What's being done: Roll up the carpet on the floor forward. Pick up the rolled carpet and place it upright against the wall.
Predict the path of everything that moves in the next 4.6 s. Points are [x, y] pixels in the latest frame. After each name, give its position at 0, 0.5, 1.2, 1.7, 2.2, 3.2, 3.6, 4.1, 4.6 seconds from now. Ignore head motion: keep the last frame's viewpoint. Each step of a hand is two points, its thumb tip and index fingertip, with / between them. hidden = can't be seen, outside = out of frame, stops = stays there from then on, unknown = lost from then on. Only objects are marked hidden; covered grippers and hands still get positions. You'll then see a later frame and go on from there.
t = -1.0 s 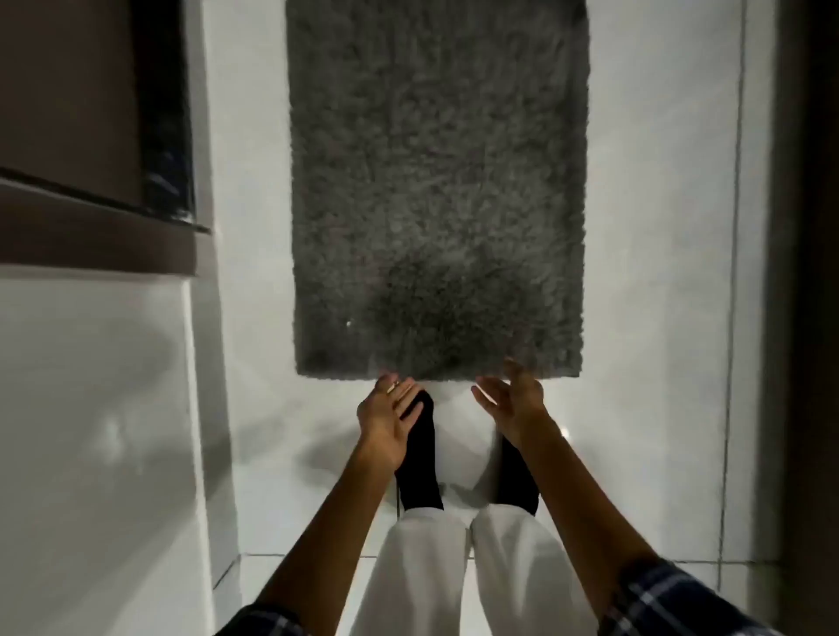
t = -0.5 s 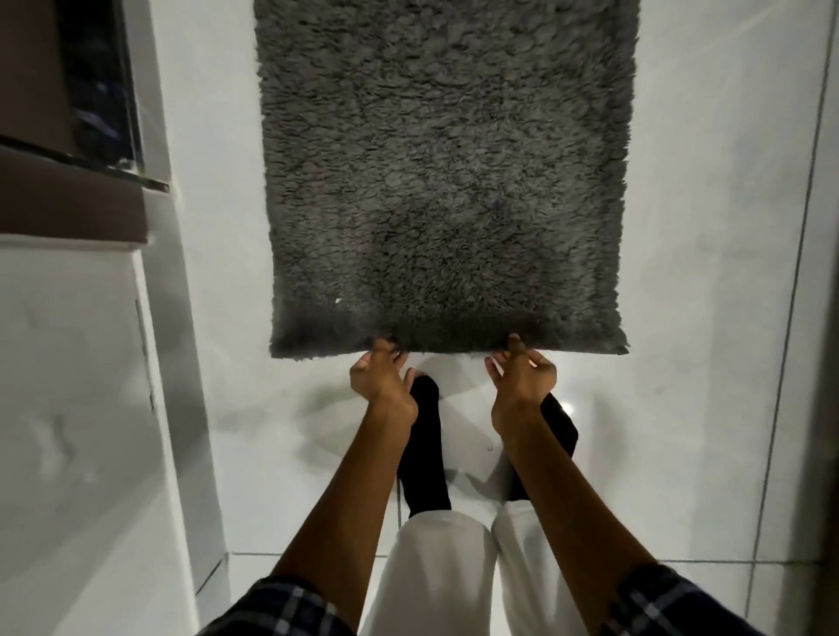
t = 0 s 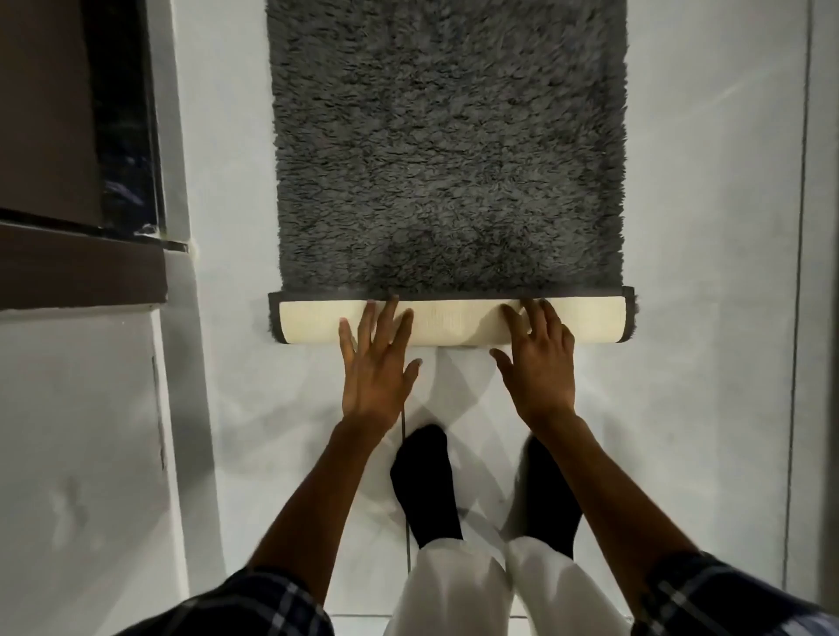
gray shaggy carpet with cream backing: [450, 170] [450, 125] [449, 73] [450, 2] outside outside outside outside outside
left hand: [417, 357]/[404, 312] [405, 264]/[379, 254] [432, 232]/[402, 178] [447, 94]/[419, 61] outside outside outside unknown
right hand: [497, 354]/[512, 311] [507, 259]/[524, 244] [450, 197]/[484, 157] [449, 97]/[489, 62] [471, 35]/outside outside outside outside outside

